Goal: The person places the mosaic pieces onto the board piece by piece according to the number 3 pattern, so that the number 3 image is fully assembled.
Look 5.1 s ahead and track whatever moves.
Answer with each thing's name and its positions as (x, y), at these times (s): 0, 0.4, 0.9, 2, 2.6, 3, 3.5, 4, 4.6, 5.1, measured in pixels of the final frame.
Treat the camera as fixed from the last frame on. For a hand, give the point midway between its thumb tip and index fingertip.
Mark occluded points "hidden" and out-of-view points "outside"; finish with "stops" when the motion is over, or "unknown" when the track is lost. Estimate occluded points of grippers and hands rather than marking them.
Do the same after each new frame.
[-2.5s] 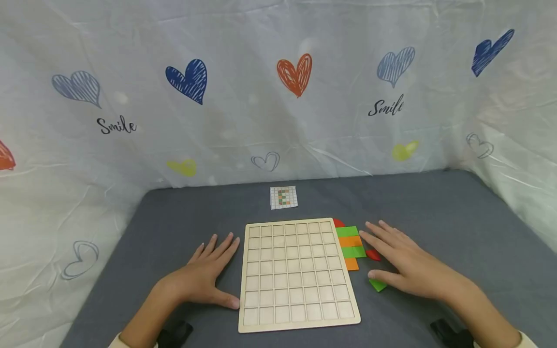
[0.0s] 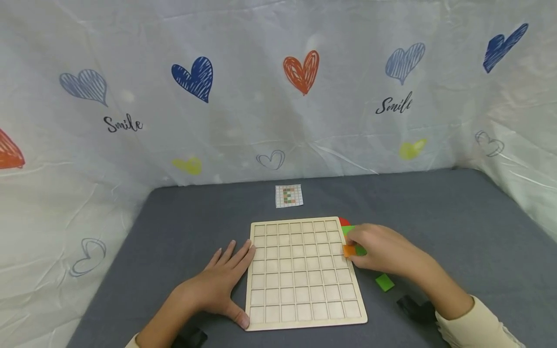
orange square tile: (349, 250) (335, 248) (323, 241) (309, 236) stops
green square tile: (385, 282) (385, 282) (385, 282) (385, 282) (385, 282) (385, 282) (385, 282) (382, 281) (377, 276) (372, 270)
right hand: (350, 257) (337, 254) (323, 245) (310, 241) (314, 246) (325, 248) (369, 252) (383, 282) (377, 281) (368, 277)

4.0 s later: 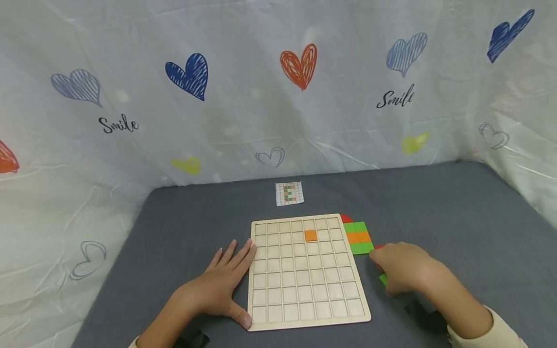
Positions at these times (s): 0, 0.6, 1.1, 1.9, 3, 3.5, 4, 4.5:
green square tile: (386, 279) (380, 274) (374, 269) (346, 249) (310, 238) (299, 238) stops
right hand: (387, 280) (380, 279) (371, 275) (346, 252) (307, 239) (299, 239) (298, 240) (310, 257)

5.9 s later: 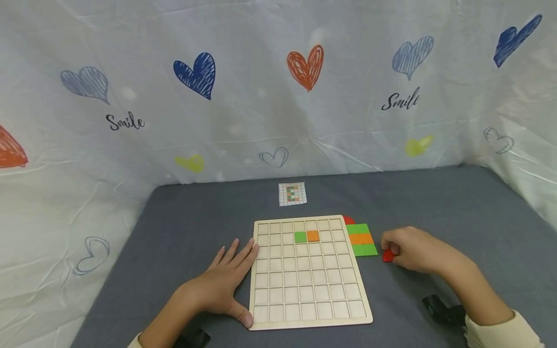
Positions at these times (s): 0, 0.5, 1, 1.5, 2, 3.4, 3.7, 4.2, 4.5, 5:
red quarter-circle tile: (388, 255) (387, 255) (385, 250) (363, 242) (334, 237) (295, 237) (290, 237) stops
right hand: (387, 258) (387, 260) (382, 254) (359, 248) (333, 243) (294, 241) (291, 242) (287, 243) stops

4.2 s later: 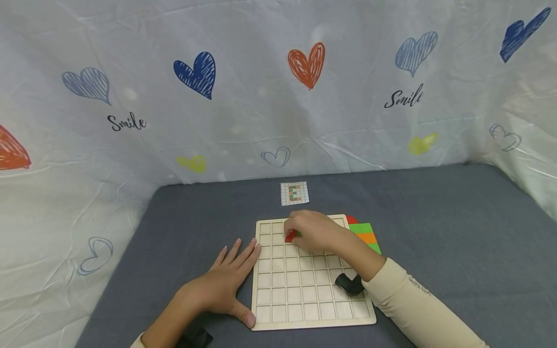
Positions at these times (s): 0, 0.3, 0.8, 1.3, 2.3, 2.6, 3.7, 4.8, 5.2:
green square tile: (375, 248) (375, 248) (375, 248) (375, 248) (374, 250) (378, 258) (372, 252) (338, 248) (336, 251)
right hand: (289, 243) (290, 241) (289, 244) (310, 262) (373, 259) (379, 265) (372, 257) (340, 251) (340, 253)

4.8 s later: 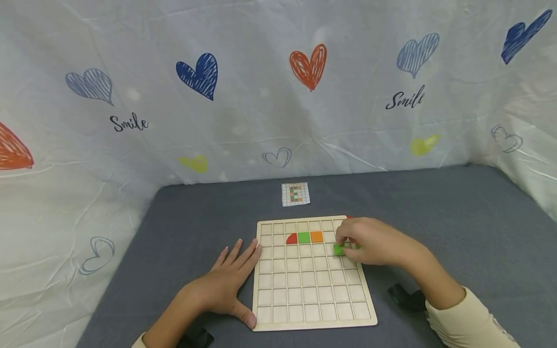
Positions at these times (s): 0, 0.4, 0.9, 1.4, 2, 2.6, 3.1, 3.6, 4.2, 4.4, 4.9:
green square tile: (339, 249) (337, 252) (336, 254) (331, 252) (316, 251) (300, 252) (295, 253) stops
right hand: (341, 252) (341, 254) (344, 254) (335, 256) (322, 252) (305, 253) (301, 255) (294, 254) (291, 256) (295, 258) (328, 261)

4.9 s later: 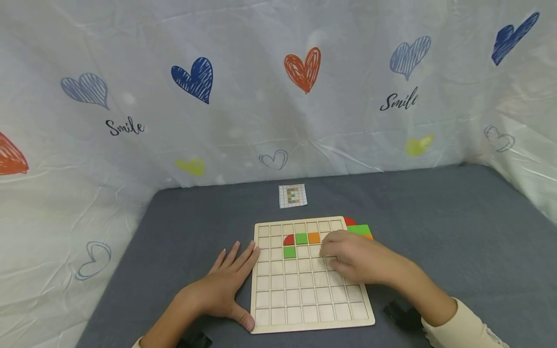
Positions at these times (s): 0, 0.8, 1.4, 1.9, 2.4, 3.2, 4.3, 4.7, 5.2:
orange square tile: (368, 237) (369, 242) (370, 247) (369, 244) (360, 249) (340, 250) (303, 263) (295, 265) (291, 265)
right hand: (325, 262) (367, 247) (369, 251) (366, 249) (357, 251) (338, 253) (303, 265) (294, 268) (291, 271)

